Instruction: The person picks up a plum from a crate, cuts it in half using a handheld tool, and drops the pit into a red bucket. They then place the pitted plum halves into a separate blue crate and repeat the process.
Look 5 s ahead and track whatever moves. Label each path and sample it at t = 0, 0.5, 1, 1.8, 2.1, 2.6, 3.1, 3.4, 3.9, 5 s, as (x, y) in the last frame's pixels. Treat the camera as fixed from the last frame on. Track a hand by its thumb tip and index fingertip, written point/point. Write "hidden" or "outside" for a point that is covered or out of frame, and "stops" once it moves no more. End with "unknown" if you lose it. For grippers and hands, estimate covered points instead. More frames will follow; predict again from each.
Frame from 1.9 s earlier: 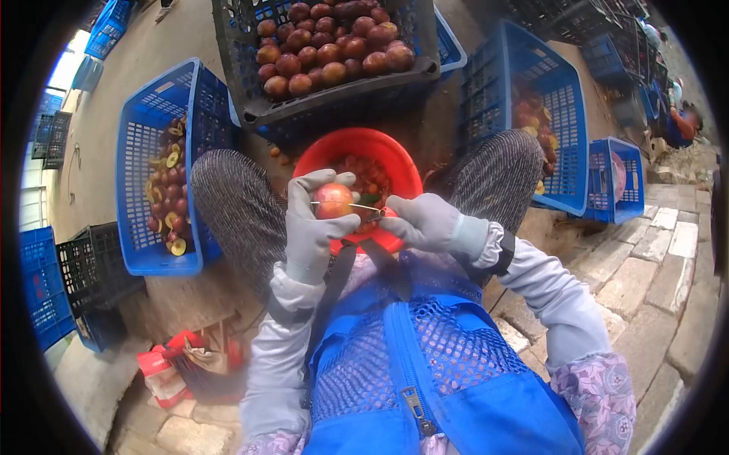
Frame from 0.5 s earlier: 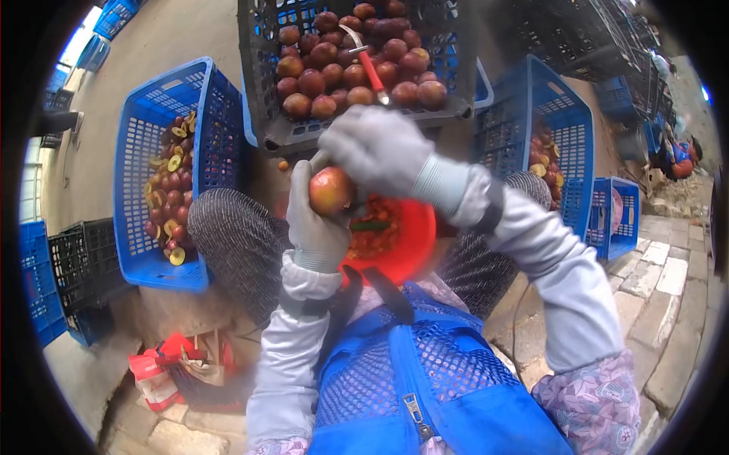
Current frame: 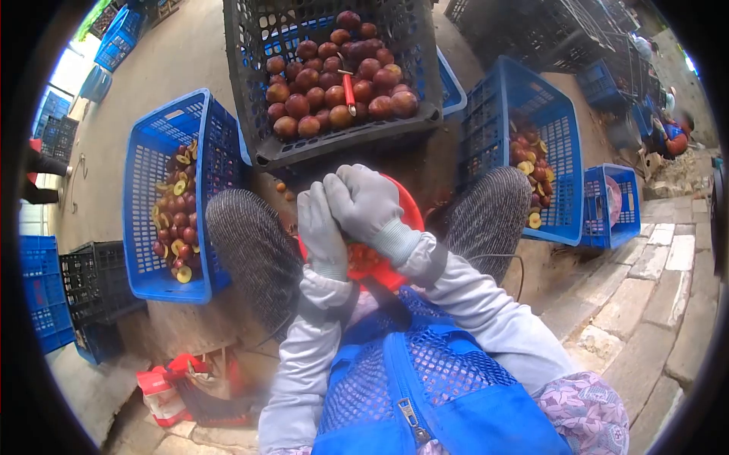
red-handled curved knife: (347, 84) (347, 84) (347, 84) (347, 84) (349, 75) (370, 85) (412, 106) (415, 185) (433, 214) (407, 203)
red-yellow plum: (336, 207) (348, 242) (370, 275) hidden hidden hidden hidden hidden hidden hidden
red-yellow plum: hidden hidden hidden hidden hidden hidden (357, 158) (365, 208) (365, 226) (381, 245)
left hand: (330, 198)/(319, 184) (349, 228)/(343, 219) (358, 248)/(383, 259) (244, 123)/(232, 100) (316, 108)/(298, 96) (316, 98)/(300, 102) (328, 157)/(360, 130) (336, 210)/(360, 174) (337, 202)/(373, 188) (372, 231)/(366, 206)
right hand: (328, 180)/(340, 193) (339, 219)/(348, 229) (362, 226)/(356, 241) (442, 84)/(444, 86) (337, 99)/(342, 88) (340, 81)/(349, 65) (474, 141)/(434, 113) (447, 206)/(421, 200) (447, 222)/(425, 233) (397, 213)/(394, 221)

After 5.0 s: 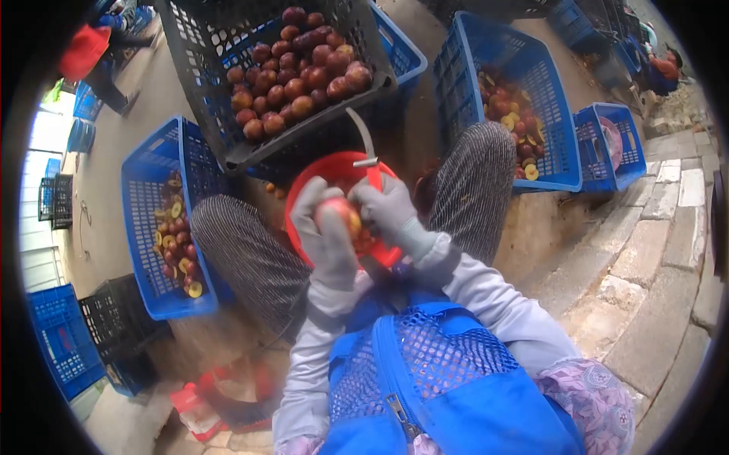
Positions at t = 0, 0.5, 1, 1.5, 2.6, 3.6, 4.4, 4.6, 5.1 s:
red-handled curved knife: (372, 174) (347, 212) (346, 220) (370, 191) (362, 232) (353, 228) (353, 121) (315, 80) (308, 92)
red-yellow plum: (338, 220) (320, 220) (322, 224) (301, 205) (324, 228) (314, 223) (247, 207) (262, 189) (294, 187)
left hand: (325, 207)/(318, 184) (288, 205)/(313, 189) (304, 207)/(308, 199) (275, 205)/(296, 181) (310, 224)/(336, 204) (328, 227)/(312, 200) (227, 201)/(242, 187) (231, 177)/(259, 165) (286, 175)/(289, 170)
right hand: (359, 185)/(360, 194) (341, 223)/(354, 221) (340, 220)/(341, 241) (370, 184)/(356, 216) (358, 245)/(364, 242) (347, 235)/(358, 235) (343, 120)/(359, 119) (291, 73)/(309, 71) (276, 155)/(288, 163)

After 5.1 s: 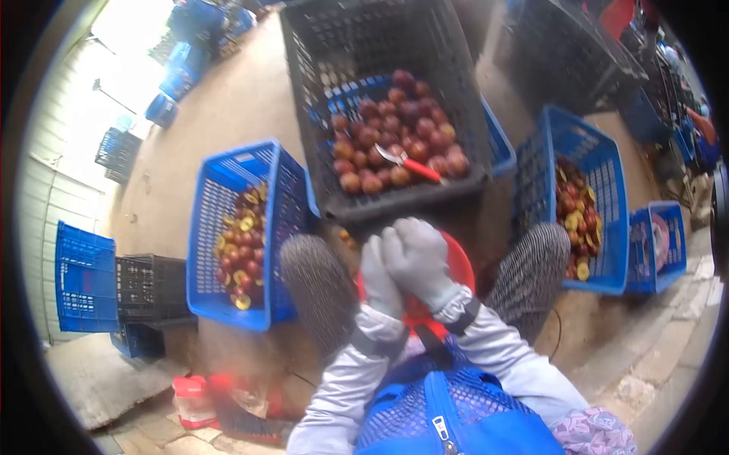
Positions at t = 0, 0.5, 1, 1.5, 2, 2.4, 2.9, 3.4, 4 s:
red-handled curved knife: (410, 165) (410, 165) (410, 165) (410, 165) (410, 165) (410, 165) (411, 128) (481, 254) (464, 282)
red-yellow plum: (393, 259) (410, 306) (422, 324) (419, 311) (367, 279) hidden hidden hidden hidden
red plum: (371, 184) (371, 184) (371, 184) (371, 184) (371, 184) (371, 184) (391, 204) (428, 241) (438, 287)
left hand: (385, 245)/(387, 239) (423, 299)/(412, 287) (415, 290)/(442, 307) (439, 322)/(433, 288) (352, 277)/(361, 254) (328, 194)/(317, 169) (391, 175)/(383, 168) (401, 231)/(439, 220) (424, 268)/(449, 266)
right hand: (389, 231)/(396, 240) (397, 296)/(405, 299) (456, 261)/(439, 283) (414, 321)/(416, 283) (478, 288)/(487, 259) (461, 165)/(466, 158) (410, 136)/(409, 139) (485, 253)/(466, 260) (459, 294)/(469, 291)

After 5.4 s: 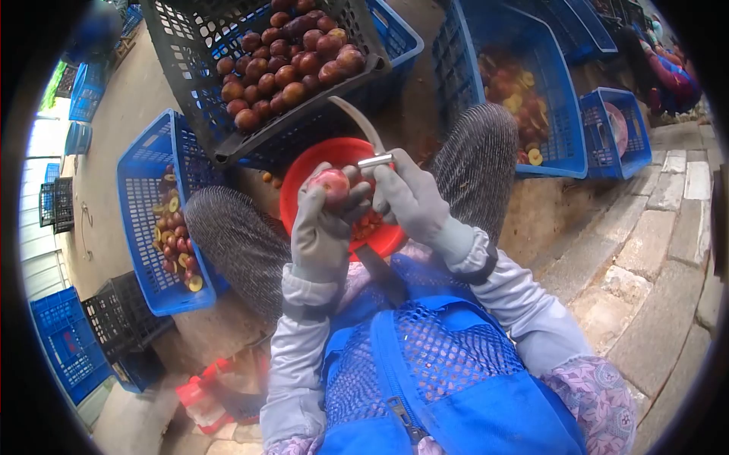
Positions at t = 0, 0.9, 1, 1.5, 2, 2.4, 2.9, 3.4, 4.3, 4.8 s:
red-handled curved knife: (383, 165) (360, 208) (363, 208) (361, 211) (369, 212) (376, 223) (340, 71) (296, 73) stops
red plum: (330, 188) (337, 191) (339, 188) (333, 197) (312, 208) (317, 220) (265, 186) (289, 174) (339, 246) (158, 253)
left hand: (311, 186)/(337, 165) (309, 185)/(343, 165) (313, 179)/(358, 166) (337, 198)/(352, 179) (330, 214)/(307, 185) (332, 231)/(309, 198) (240, 173)/(271, 162) (272, 163)/(276, 154) (345, 228)/(357, 227) (140, 249)/(136, 236)
right hand: (377, 168)/(373, 172) (353, 218)/(355, 210) (355, 218)/(357, 210) (355, 221)/(357, 217) (359, 224)/(369, 213) (369, 234)/(383, 219) (316, 78)/(343, 74) (263, 147)/(280, 152) (316, 245)/(328, 236) (536, 69)/(545, 72)

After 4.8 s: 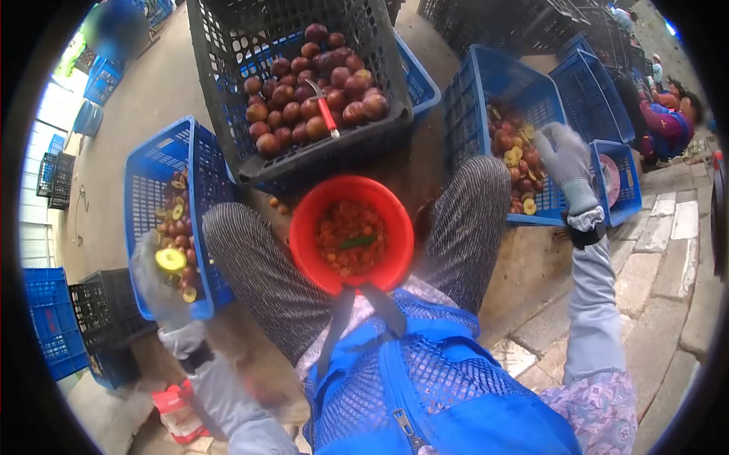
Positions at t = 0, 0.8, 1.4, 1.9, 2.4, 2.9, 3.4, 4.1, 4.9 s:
red-handled curved knife: (325, 109) (348, 49) (449, 108) (398, 211) (362, 263) (367, 190) (348, 227) (350, 233) (369, 216)
dark red plum: hidden hidden (335, 98) (359, 216) (350, 250) (327, 232) (326, 237) (334, 246) (344, 238)
left hand: (153, 251)/(151, 238) (324, 105)/(302, 94) (311, 86)/(344, 87) (337, 206)/(360, 192) (350, 232)/(370, 234) (300, 217)/(328, 203) (299, 222)/(327, 212) (316, 226)/(334, 220) (323, 238)/(354, 220)
right hand: (541, 132)/(548, 134) (363, 67)/(355, 70) (449, 126)/(436, 129) (395, 226)/(398, 215) (378, 252)/(378, 241) (365, 198)/(368, 205) (346, 242)/(359, 230) (344, 240)/(353, 243) (355, 241)/(352, 220)

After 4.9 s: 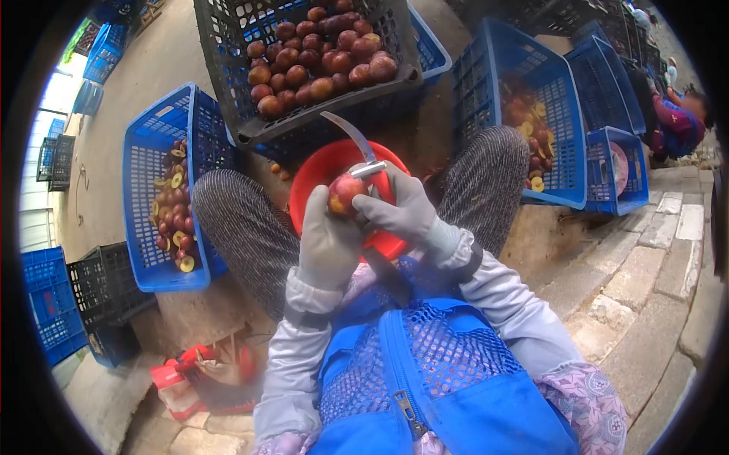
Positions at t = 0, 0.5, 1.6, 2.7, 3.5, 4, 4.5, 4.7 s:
red-handled curved knife: (374, 173) (359, 203) (368, 198) (374, 215) (345, 156) (348, 163) (335, 211) (344, 181)
dark red plum: (346, 195) (329, 181) (341, 191) (305, 197) (338, 196) (336, 195) (351, 230) (354, 233)
left hand: (323, 194)/(358, 176) (302, 183)/(329, 163) (354, 188)/(342, 168) (318, 217)/(296, 176) (335, 181)/(332, 181) (341, 177)/(333, 183) (345, 209)/(360, 210) (347, 210)/(371, 221)
right hand: (358, 200)/(355, 178) (357, 214)/(368, 221) (367, 205)/(372, 211) (372, 225)/(385, 227) (332, 162)/(340, 171) (331, 160)/(337, 168) (332, 214)/(338, 205) (332, 196)/(336, 190)

